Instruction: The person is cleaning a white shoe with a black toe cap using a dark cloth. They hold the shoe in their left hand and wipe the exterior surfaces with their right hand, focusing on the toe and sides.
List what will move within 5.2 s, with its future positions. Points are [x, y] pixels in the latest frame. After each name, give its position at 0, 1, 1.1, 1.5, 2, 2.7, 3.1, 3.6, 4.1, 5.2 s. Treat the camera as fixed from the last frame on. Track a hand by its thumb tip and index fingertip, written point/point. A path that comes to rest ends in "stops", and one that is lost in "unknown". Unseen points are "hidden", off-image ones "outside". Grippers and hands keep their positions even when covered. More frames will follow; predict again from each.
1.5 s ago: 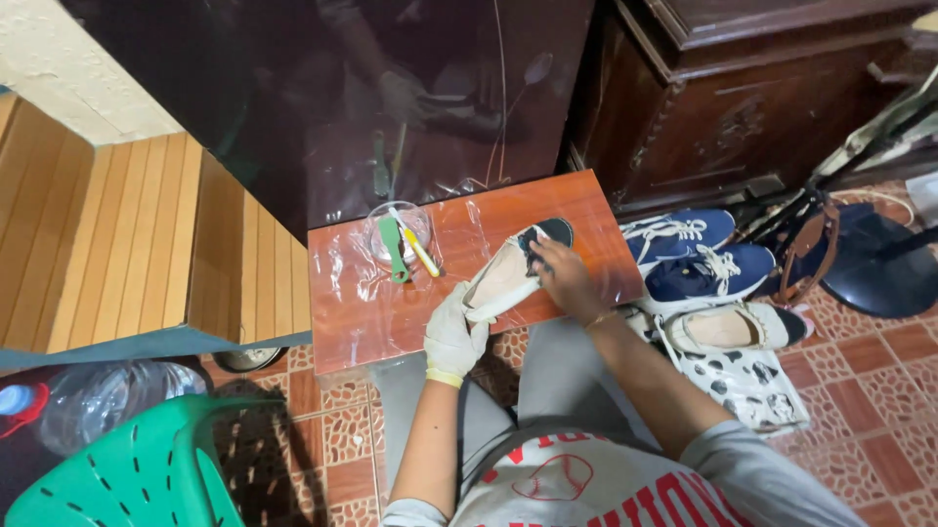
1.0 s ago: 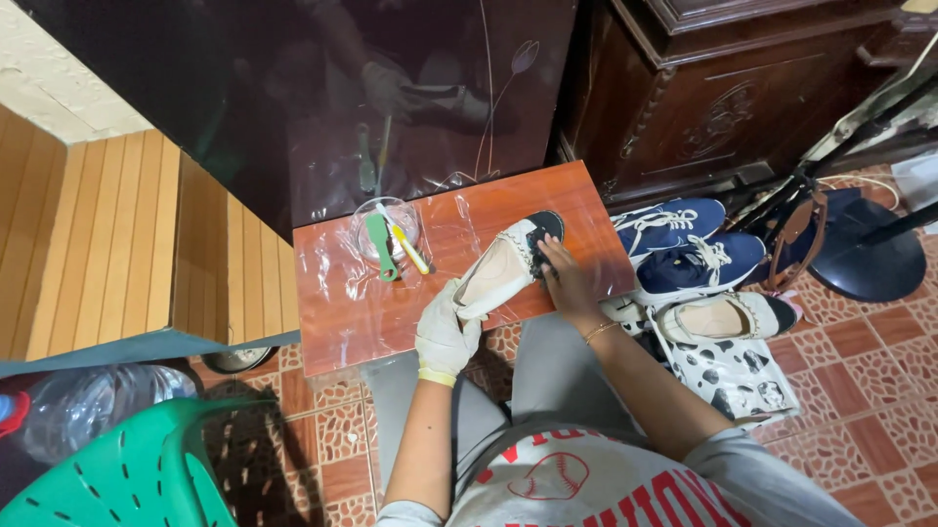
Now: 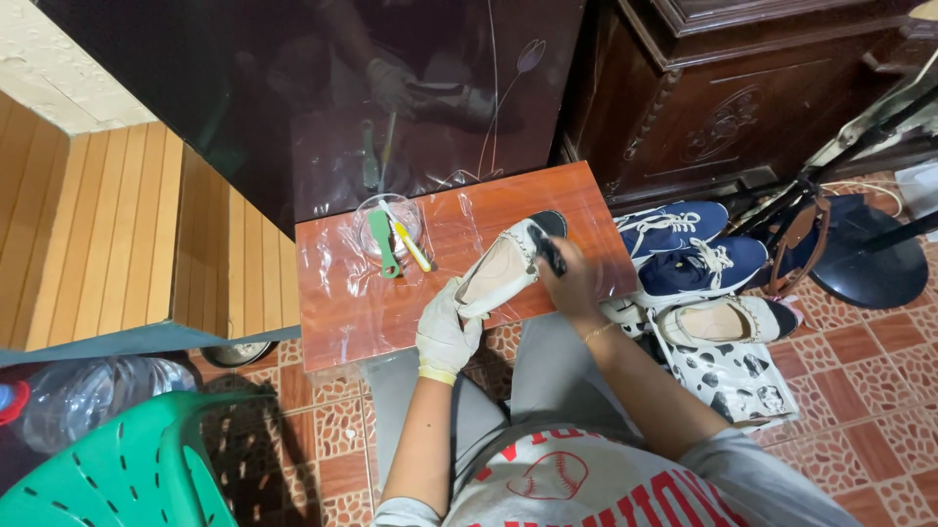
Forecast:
dark cloth: [547, 249] [526, 252] [529, 247] [522, 241] [505, 254] [541, 233] [516, 256] [481, 288] [489, 313] [467, 271]
right hand: [533, 262]/[540, 243] [525, 268]/[520, 242] [528, 263]/[524, 234] [527, 257]/[517, 227] [516, 277]/[499, 251] [541, 254]/[536, 228] [528, 278]/[516, 250] [481, 310]/[478, 282] [487, 322]/[483, 304] [470, 290]/[458, 266]

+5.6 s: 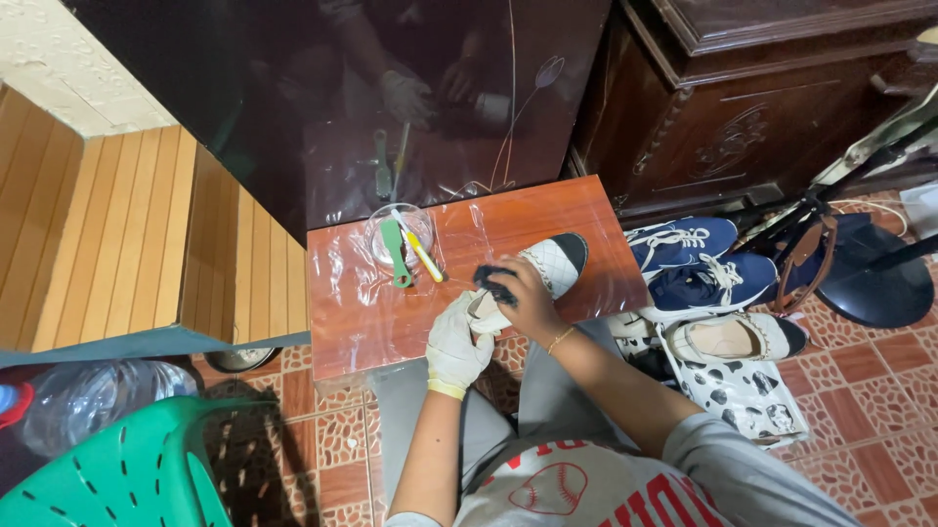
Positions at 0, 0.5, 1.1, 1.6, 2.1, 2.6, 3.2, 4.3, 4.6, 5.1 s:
white shoe with black toe cap: [535, 274] [534, 276] [530, 275] [520, 286] [521, 283] [523, 279] [533, 276] [531, 268] [514, 284] [520, 283]
dark cloth: [494, 283] [499, 287] [502, 300] [523, 265] [524, 243] [556, 232] [584, 215] [473, 303] [508, 252] [527, 255]
left hand: [488, 331]/[472, 296] [490, 327]/[473, 293] [489, 326]/[473, 294] [489, 329]/[472, 293] [487, 327]/[469, 292] [489, 325]/[471, 289] [495, 327]/[496, 306] [488, 324]/[464, 302] [486, 315]/[468, 295] [490, 323]/[478, 301]
right hand: [498, 294]/[488, 276] [490, 314]/[486, 288] [500, 310]/[492, 307] [533, 275]/[519, 268] [531, 248]/[520, 234] [561, 235]/[564, 232] [588, 228]/[588, 218] [490, 321]/[473, 300] [527, 267]/[510, 246] [551, 264]/[529, 250]

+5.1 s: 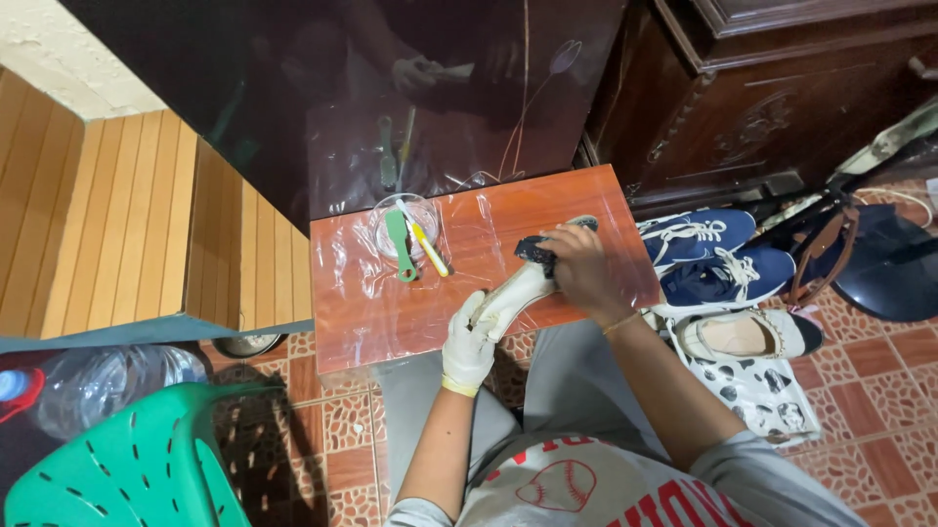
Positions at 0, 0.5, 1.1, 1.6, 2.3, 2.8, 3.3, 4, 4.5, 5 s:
dark cloth: [535, 252] [552, 225] [581, 221] [587, 242] [489, 305] [536, 269] [495, 312] [534, 265] [539, 270] [554, 283]
left hand: [496, 322]/[483, 299] [493, 322]/[488, 301] [499, 328]/[493, 322] [506, 318]/[496, 302] [489, 304]/[489, 304] [487, 305]/[489, 308] [487, 307]/[487, 310] [485, 308]/[481, 312] [491, 315]/[482, 306] [506, 322]/[486, 308]
right hand: [560, 262]/[538, 246] [557, 232]/[554, 219] [585, 229]/[587, 217] [587, 251]/[593, 236] [496, 322]/[492, 304] [544, 278]/[544, 272] [500, 323]/[502, 315] [539, 280]/[533, 265] [543, 287]/[537, 270] [557, 291]/[553, 283]

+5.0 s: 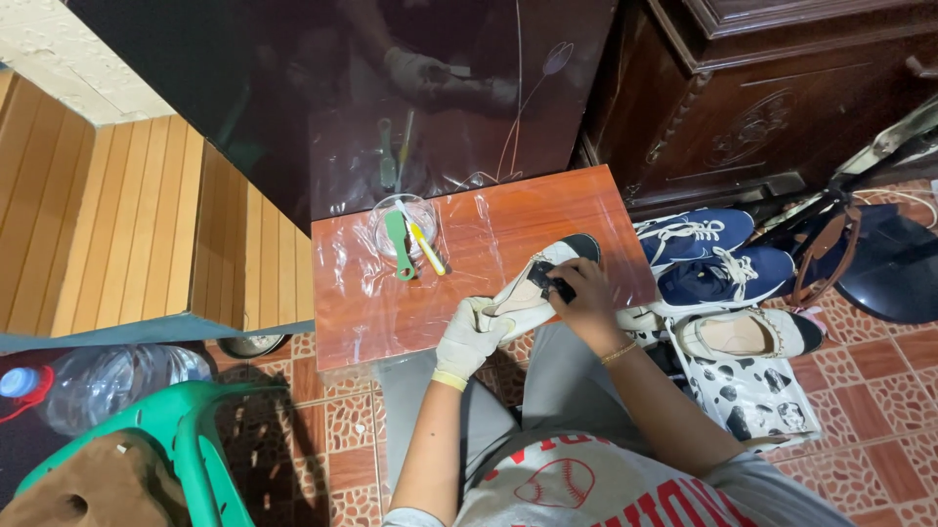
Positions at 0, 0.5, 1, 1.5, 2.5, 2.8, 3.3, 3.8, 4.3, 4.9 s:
dark cloth: [550, 280] [506, 312] [509, 317] stops
right hand: [553, 287]/[549, 279] [510, 328]/[511, 308] [514, 329]/[517, 314] stops

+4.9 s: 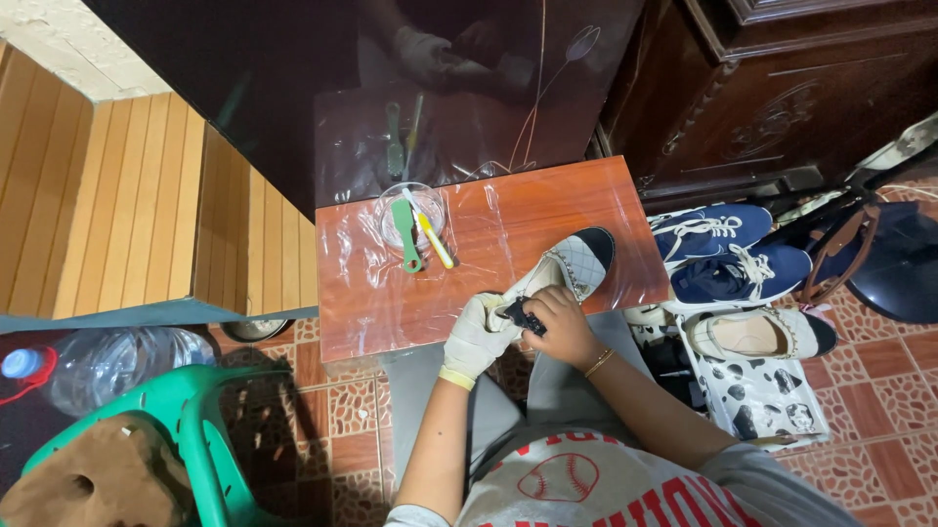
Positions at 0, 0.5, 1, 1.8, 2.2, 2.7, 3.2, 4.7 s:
dark cloth: [523, 315] [566, 248] [584, 228] [558, 241] stops
right hand: [525, 325]/[525, 311] [569, 257]/[568, 239] [588, 234]/[586, 217] [567, 249]/[560, 237] stops

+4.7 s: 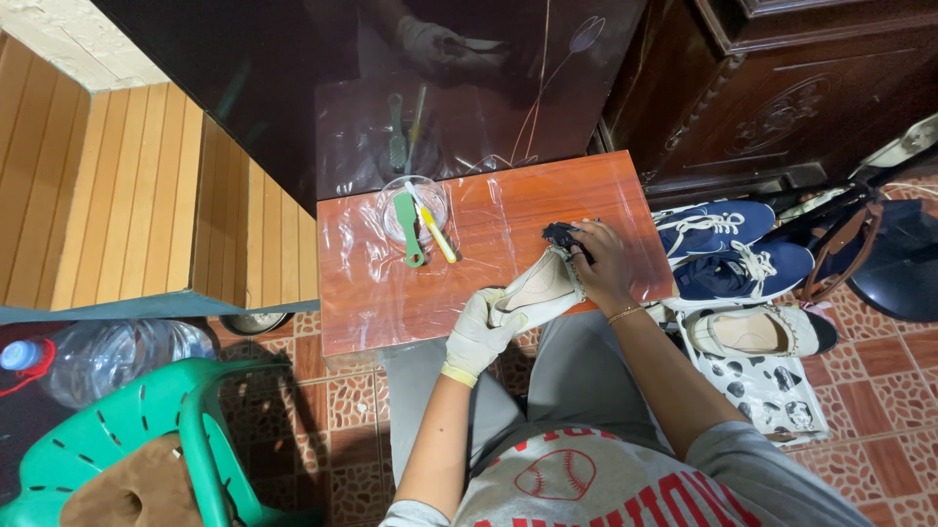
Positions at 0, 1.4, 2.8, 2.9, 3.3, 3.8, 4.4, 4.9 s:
dark cloth: [563, 237] [563, 237] [564, 237] [564, 237] [563, 237] [568, 248] [560, 260] [582, 244]
right hand: [573, 247]/[568, 234] [573, 248]/[568, 234] [574, 246]/[568, 235] [574, 246]/[568, 235] [574, 247]/[568, 234] [577, 255]/[573, 245] [567, 276]/[559, 259] [590, 257]/[587, 240]

